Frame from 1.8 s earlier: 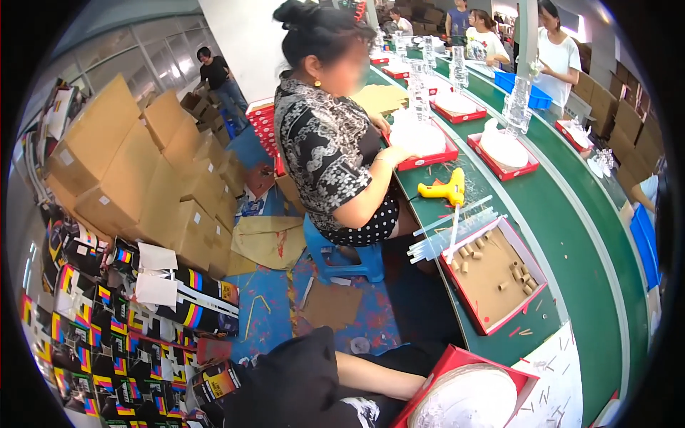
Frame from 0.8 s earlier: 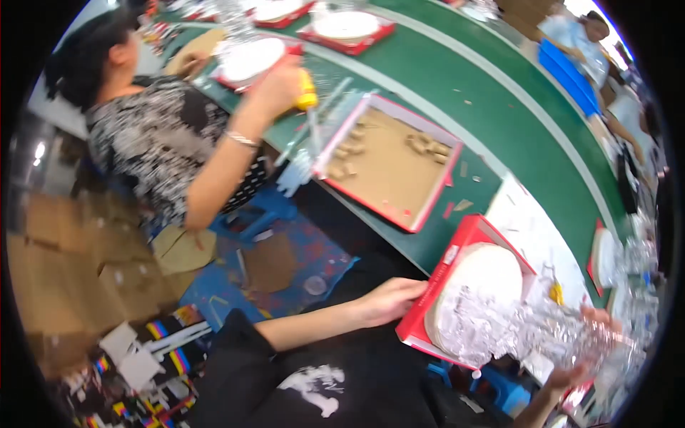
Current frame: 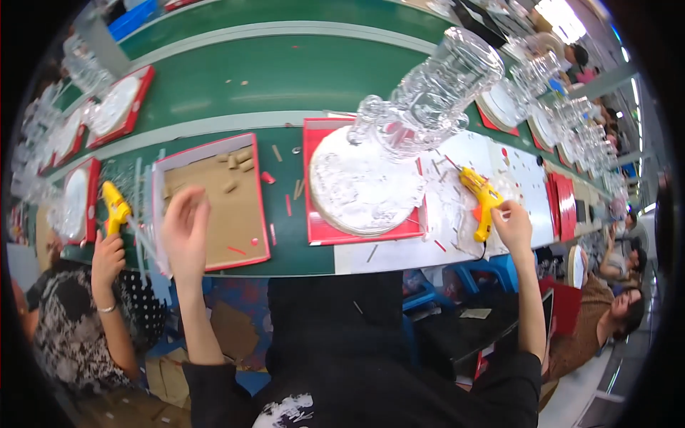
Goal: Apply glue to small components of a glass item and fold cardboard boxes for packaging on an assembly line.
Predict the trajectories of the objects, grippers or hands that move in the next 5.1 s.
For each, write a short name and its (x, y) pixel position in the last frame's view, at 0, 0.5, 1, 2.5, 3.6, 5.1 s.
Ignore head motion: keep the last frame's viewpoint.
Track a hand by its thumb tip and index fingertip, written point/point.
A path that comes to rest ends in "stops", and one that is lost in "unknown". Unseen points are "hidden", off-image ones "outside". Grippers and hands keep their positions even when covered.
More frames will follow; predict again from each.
yellow hot glue gun with orange trigger: (484, 196) (498, 190) (498, 243) (450, 288) stops
short brown cardboard tube: hidden (295, 248) (328, 247) hidden (342, 274) (346, 272)
left hand: (206, 207)/(204, 192) (295, 255)/(292, 233) (325, 253)/(326, 234) unknown
right hand: (492, 207)/(501, 205) (498, 211)/(496, 208) (489, 280)/(473, 228) (443, 318)/(430, 289) (444, 323)/(431, 276) (447, 321)/(436, 261)

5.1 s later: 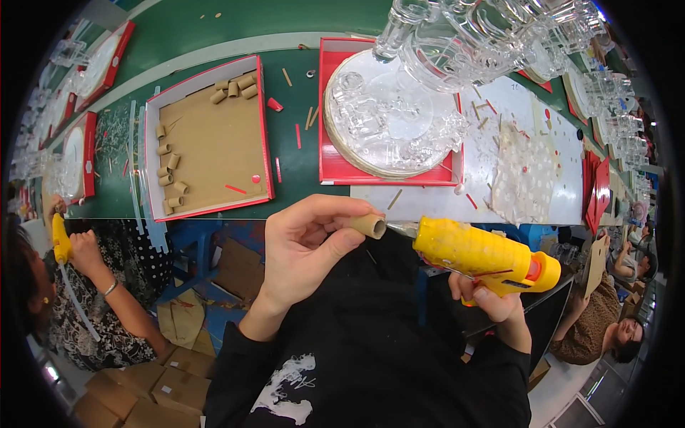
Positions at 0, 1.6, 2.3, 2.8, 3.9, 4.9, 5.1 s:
yellow hot glue gun with orange trigger: (487, 260) (519, 161) stops
short brown cardboard tube: (367, 225) (434, 227) (506, 205) (497, 185) (447, 191) stops
small white ring cap: (458, 189) (458, 189) hidden hidden (436, 190) stops
left hand: (364, 234)/(361, 207) (430, 237)/(436, 213) (453, 210)/(466, 200) (452, 198)/(460, 188) (427, 198)/(433, 181) stops
right hand: (473, 298)/(473, 225) (493, 232)/(488, 213) (515, 211)/(502, 198) (506, 189)/(495, 178) (456, 201)/(455, 186) stops

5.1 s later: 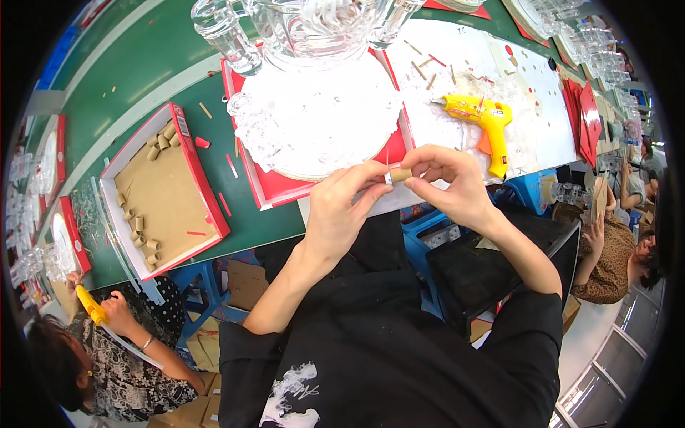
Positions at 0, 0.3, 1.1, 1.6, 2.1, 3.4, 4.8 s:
yellow hot glue gun with orange trigger: (484, 113) (484, 113) (484, 113) (484, 113) (483, 114) (490, 148) (486, 146)
short brown cardboard tube: (400, 175) (400, 176) (403, 168) (412, 167) (402, 153) (392, 151) (393, 153)
small white ring cap: (387, 179) (387, 179) (392, 173) (399, 167) (391, 159) (379, 155) (380, 156)
left hand: (382, 187)/(383, 168) (382, 188)/(383, 168) (388, 185)/(389, 160) (392, 176)/(395, 156) (388, 168)/(383, 157) (378, 163)/(375, 151) (379, 164)/(374, 150)
right hand: (412, 183)/(406, 167) (411, 184)/(405, 168) (416, 176)/(408, 158) (430, 167)/(419, 157) (494, 133)/(507, 124) (495, 174)/(473, 166) (490, 171)/(468, 165)

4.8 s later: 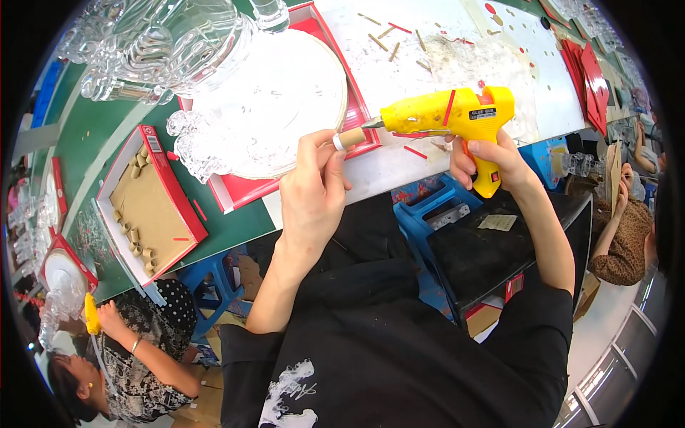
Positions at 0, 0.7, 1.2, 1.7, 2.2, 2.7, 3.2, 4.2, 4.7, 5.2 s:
yellow hot glue gun with orange trigger: (460, 116) (459, 115) (460, 117) (461, 117) (464, 118) (465, 117) (464, 118) (463, 119) (460, 122) (475, 108)
right hand: (470, 144)/(446, 140) (468, 144)/(446, 139) (469, 145)/(449, 141) (469, 146)/(452, 144) (472, 148)/(453, 145) (474, 148)/(454, 143) (471, 147)/(452, 145) (466, 148)/(454, 145) (462, 151)/(451, 147) (473, 137)/(464, 130)

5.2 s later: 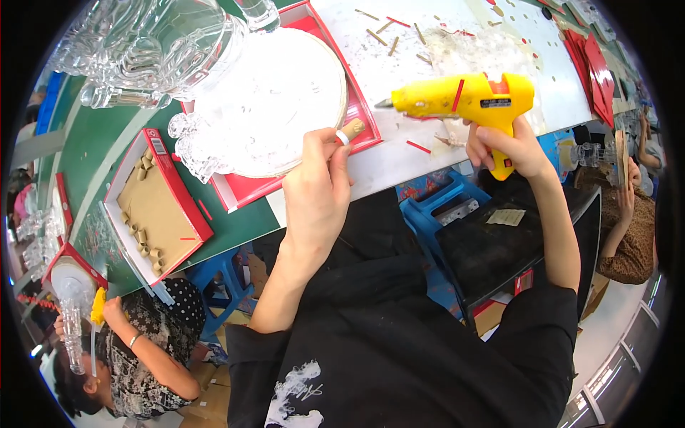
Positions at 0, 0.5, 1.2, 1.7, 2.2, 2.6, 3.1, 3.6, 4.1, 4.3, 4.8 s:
clear glass piece on white round base in red box tray: (246, 85) (246, 85) (246, 85) (246, 85) (246, 85) (246, 85) (131, 40) (136, 46) (128, 50) stops
yellow hot glue gun with orange trigger: (475, 101) (489, 71) (483, 72) (483, 57) (481, 56) (488, 53) (480, 58) (478, 56) (495, 58) (490, 55) (482, 33)
short brown cardboard tube: (353, 128) (365, 134) (366, 137) (368, 137) (364, 138) (386, 146) hidden hidden hidden hidden hidden
small white ring cap: (342, 137) (354, 136) (368, 135) (369, 135) (366, 136) (388, 142) hidden hidden hidden hidden hidden
left hand: (339, 148)/(332, 139) (341, 148)/(341, 140) (353, 139)/(351, 142) (360, 149)/(355, 141) (358, 167)/(358, 146) unknown
right hand: (475, 130)/(467, 123) (480, 97)/(467, 90) (475, 99)/(463, 91) (471, 77)/(462, 73) (473, 71)/(463, 68) (471, 67)/(461, 64) (463, 70)/(454, 67) (456, 68)/(456, 55) (489, 70)/(483, 64) (490, 63)/(481, 65) (506, 32)/(490, 41)

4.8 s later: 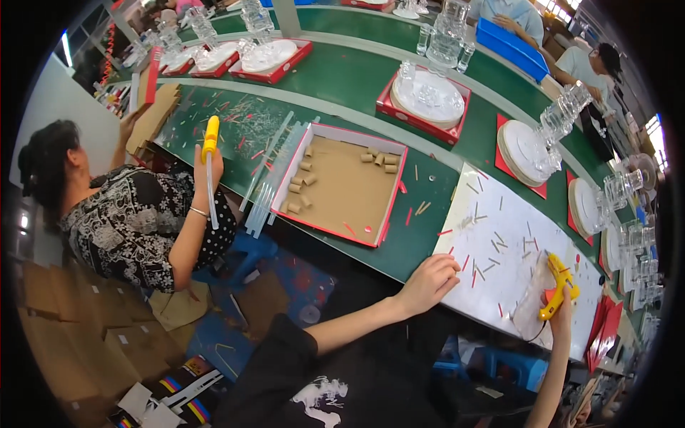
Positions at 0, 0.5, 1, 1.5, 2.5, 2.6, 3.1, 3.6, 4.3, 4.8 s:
left hand: (457, 282)/(453, 278) (457, 286)/(456, 283) (454, 289)/(456, 284) (446, 289)/(452, 285) (454, 280)/(455, 278) (451, 282)/(452, 281) (461, 276)/(460, 275) (460, 279)/(460, 277) (455, 292)/(457, 289) (449, 293)/(457, 290)
right hand: (570, 288)/(559, 287) (556, 294)/(553, 293) (504, 284)/(514, 284) (488, 276)/(495, 288) (503, 268)/(508, 273) (500, 266)/(505, 272) (508, 262)/(511, 268) (510, 262)/(514, 267) (496, 293)/(509, 285) (488, 295)/(502, 287)

